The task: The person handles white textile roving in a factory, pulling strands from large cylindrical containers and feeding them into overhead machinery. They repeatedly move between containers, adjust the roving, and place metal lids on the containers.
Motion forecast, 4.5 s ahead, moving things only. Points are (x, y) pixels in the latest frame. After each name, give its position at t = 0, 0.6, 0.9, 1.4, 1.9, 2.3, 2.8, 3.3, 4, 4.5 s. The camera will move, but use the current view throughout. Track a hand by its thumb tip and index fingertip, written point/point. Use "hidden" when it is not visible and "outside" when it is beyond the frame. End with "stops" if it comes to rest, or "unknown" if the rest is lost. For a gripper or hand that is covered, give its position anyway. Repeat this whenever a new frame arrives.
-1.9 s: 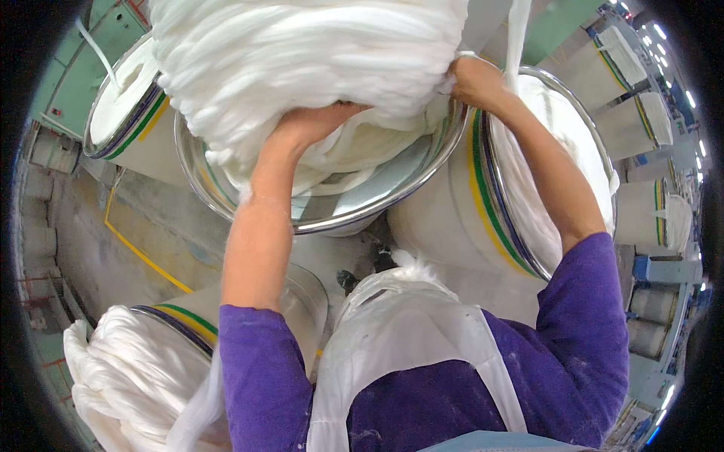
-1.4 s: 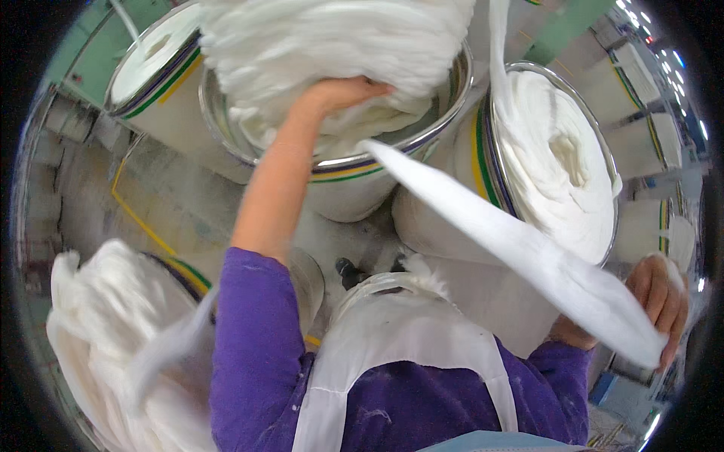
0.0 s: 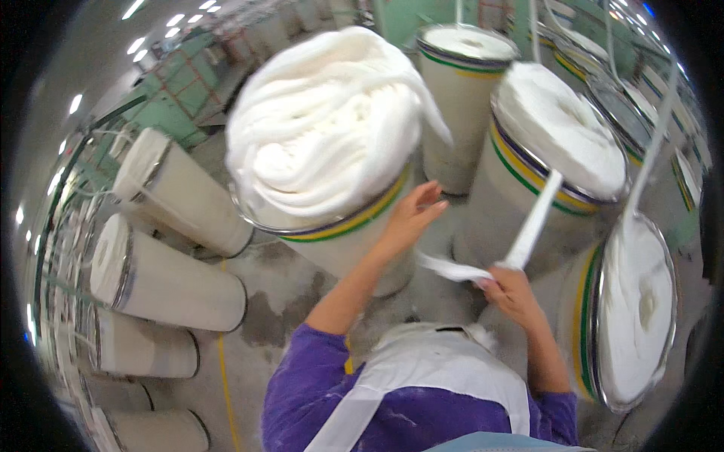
white roving tail strand: (520, 251) (536, 221) (524, 214) (519, 214) (502, 233) (518, 220) (518, 235) (522, 227) stops
long white roving strand: (430, 111) (369, 204) (404, 241) (410, 248) (385, 270) (406, 253) (413, 241) (429, 250) hidden hidden
left hand: (444, 206)/(434, 184) (479, 276)/(480, 280) (463, 227)/(479, 232) (467, 235)/(483, 238) (443, 245)/(461, 243) (454, 254)/(464, 243) (441, 218)/(467, 218) (478, 233)/(483, 214) (472, 228)/(476, 209) (460, 225)/(466, 201)
right hand: (480, 283)/(483, 286) (555, 245)/(537, 249) (528, 233)/(507, 241) (490, 240)/(489, 235) (462, 264)/(463, 247) (475, 255)/(482, 240) (488, 260)/(480, 271) (486, 334)/(487, 318) (487, 377)/(485, 367) (393, 321)/(397, 317)

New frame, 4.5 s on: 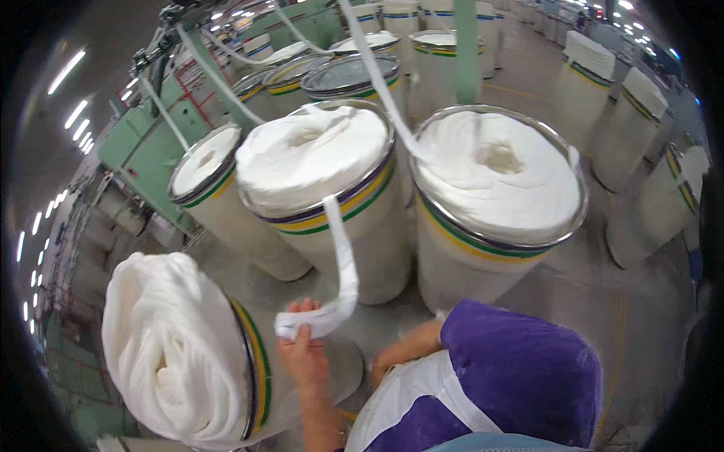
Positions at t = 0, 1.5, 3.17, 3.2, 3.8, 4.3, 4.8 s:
thin wooden stick: hidden (276, 298) (277, 288) (276, 290) (347, 309) (351, 262) (355, 217)
white roving tail strand: (346, 271) (357, 275) (344, 253) (337, 237) (340, 258) (332, 234) (350, 230)
long white roving strand: hidden (311, 377) (298, 366) (298, 367) (296, 364) (292, 397) (213, 226)
left hand: (306, 325)/(292, 304) (357, 312)/(348, 302) (338, 302)/(347, 290) (338, 300)/(349, 290) (288, 363)/(292, 349) outside (263, 251)/(236, 237)
right hand: (375, 398)/(375, 392) (257, 302)/(246, 300) (287, 321)/(292, 311) (285, 322)/(290, 311) (329, 322)/(340, 330) (314, 256)/(317, 266) (340, 221)/(338, 231)

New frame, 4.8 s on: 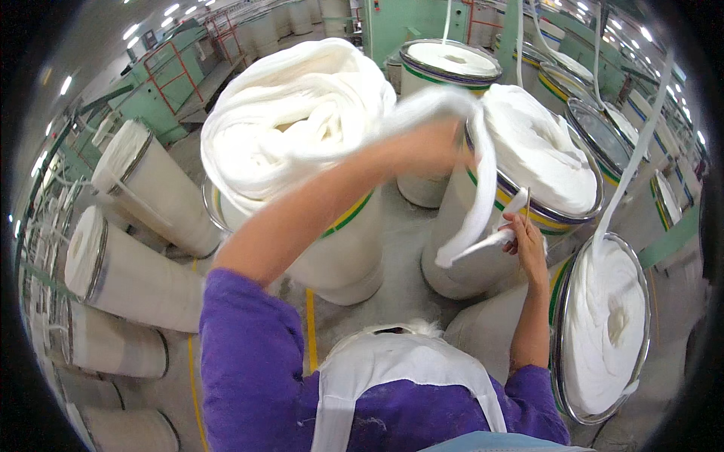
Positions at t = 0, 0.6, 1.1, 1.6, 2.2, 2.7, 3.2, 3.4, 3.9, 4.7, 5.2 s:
striped can heaped with loosely coiled roving: (308, 175) (310, 176) (343, 168) (346, 154) (337, 162) (341, 166) stops
thin wooden stick: (527, 226) (513, 249) (524, 166) outside hidden hidden hidden hidden hidden hidden hidden
white roving tail strand: (503, 226) (482, 227) (493, 227) (493, 227) (493, 227) (493, 227) (493, 227) (493, 227) hidden hidden hidden
left hand: (482, 167)/(462, 133) (266, 252)/(263, 232) (354, 248)/(349, 242) (427, 222)/(423, 207) (427, 202)/(418, 195) (429, 231)/(435, 210) (423, 354)/(428, 347) (450, 408)/(452, 399) outside/(504, 445) (536, 443)/(535, 438) outside
right hand: (519, 215)/(506, 218) (501, 225)/(495, 222) (514, 159)/(509, 161) outside unknown

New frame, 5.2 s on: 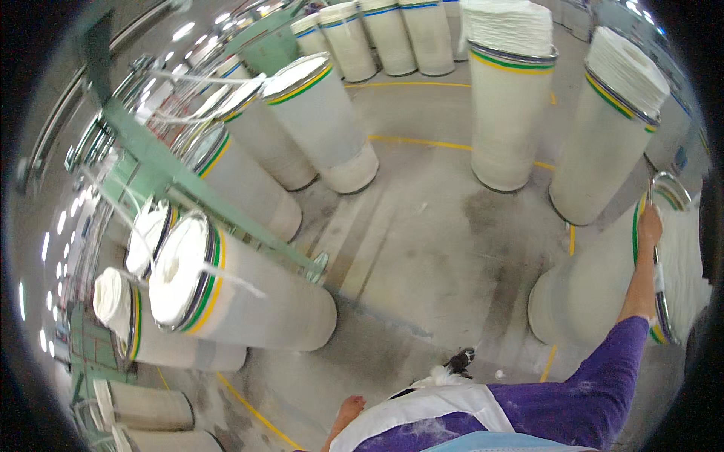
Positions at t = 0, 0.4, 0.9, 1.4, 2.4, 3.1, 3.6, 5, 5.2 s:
striped can with a tall leaning roving stack: (628, 277) (623, 298) (618, 350) (603, 388) (456, 431) (266, 434) (217, 403) (189, 397) (188, 402)
thin wooden stick: hidden hidden hidden hidden hidden hidden (356, 411) (203, 318) (194, 311)
left hand: (363, 400)/(362, 399) (370, 434)/(369, 431) (441, 399)/(436, 387) (532, 397)/(534, 362) outside/(307, 434) outside outside (215, 422)/(201, 415) (184, 422)/(178, 418)
right hand: (645, 207)/(649, 207) (652, 284)/(654, 279) (594, 407)/(597, 399) unknown

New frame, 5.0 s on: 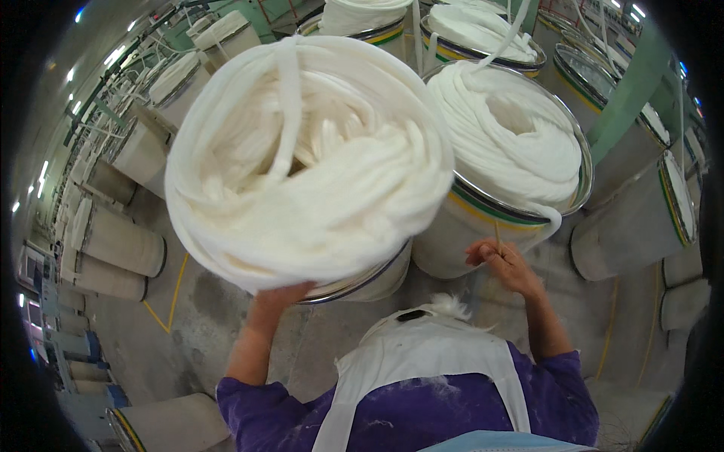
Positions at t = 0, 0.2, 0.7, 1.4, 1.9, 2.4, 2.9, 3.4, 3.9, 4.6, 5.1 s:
striped can with a tall leaning roving stack: (317, 186) (309, 188) (294, 182) (293, 175) (310, 186) (340, 202) (329, 198) stops
thin wooden stick: (499, 249) (509, 233) (505, 92) hidden hidden (561, 187) (525, 244) (497, 281) (525, 266) (516, 284) (507, 281)
long white roving strand: (288, 113) (288, 113) (288, 113) (278, 66) (454, 73) (446, 191) (418, 196) (418, 196) (418, 196) (403, 201) (439, 221)
short white roving tail strand: (549, 226) (549, 226) (549, 226) (549, 226) (549, 226) (549, 226) (537, 218) (517, 263) (503, 253) (510, 251) (507, 260)
left hand: (310, 269)/(312, 249) (276, 217)/(277, 208) (289, 258)/(289, 254) (284, 240)/(283, 237) (282, 239)/(280, 226) (316, 262)/(309, 253) (418, 311)/(422, 301) (458, 280)/(461, 261) (466, 277)/(472, 260) (441, 270)/(440, 271) (450, 251)/(464, 247)
right hand: (483, 245)/(469, 252) (493, 235)/(478, 242) (474, 75)/(464, 97) (353, 12)/outside (565, 70)/(560, 85) (533, 205)/(529, 199) (522, 259)/(523, 253) (484, 292)/(486, 286) (494, 293)/(500, 257) (499, 277)/(494, 285) (478, 298)/(480, 279)

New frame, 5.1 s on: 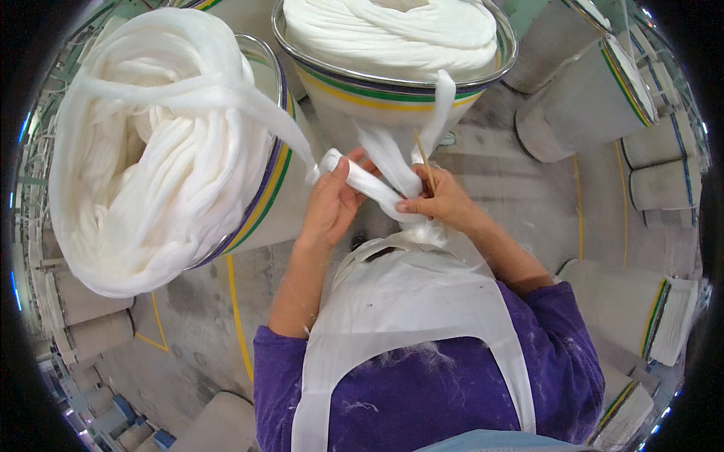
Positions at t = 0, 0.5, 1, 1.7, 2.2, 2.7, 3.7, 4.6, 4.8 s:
thin wooden stick: (431, 179) (426, 175) (440, 161) (470, 127) (343, 93) (401, 153) (355, 86) (495, 42) (398, 190)
long white roving strand: (288, 130) (287, 138) (274, 125) (272, 114) (290, 117) (316, 117) (247, 111) (242, 95) (248, 96)
short white roving tail strand: (424, 153) (425, 143) (425, 142) (423, 144) (450, 113) (445, 169) (419, 168) (421, 133) (425, 133)
left hand: (343, 161)/(365, 152) (371, 183)/(379, 173) (350, 173)/(364, 166) (375, 167)/(374, 147) (413, 193)/(407, 168) (409, 194)/(408, 182) (403, 169)/(408, 168) (377, 159)/(402, 170) (338, 176)/(366, 172)
right hand: (397, 208)/(398, 184) (392, 197)/(395, 175) (406, 178)/(410, 182) (451, 112)/(425, 132) (325, 107)/(338, 117) (385, 167)/(367, 146) (362, 145)/(362, 124) (460, 6)/(436, 22) (377, 166)/(367, 173)

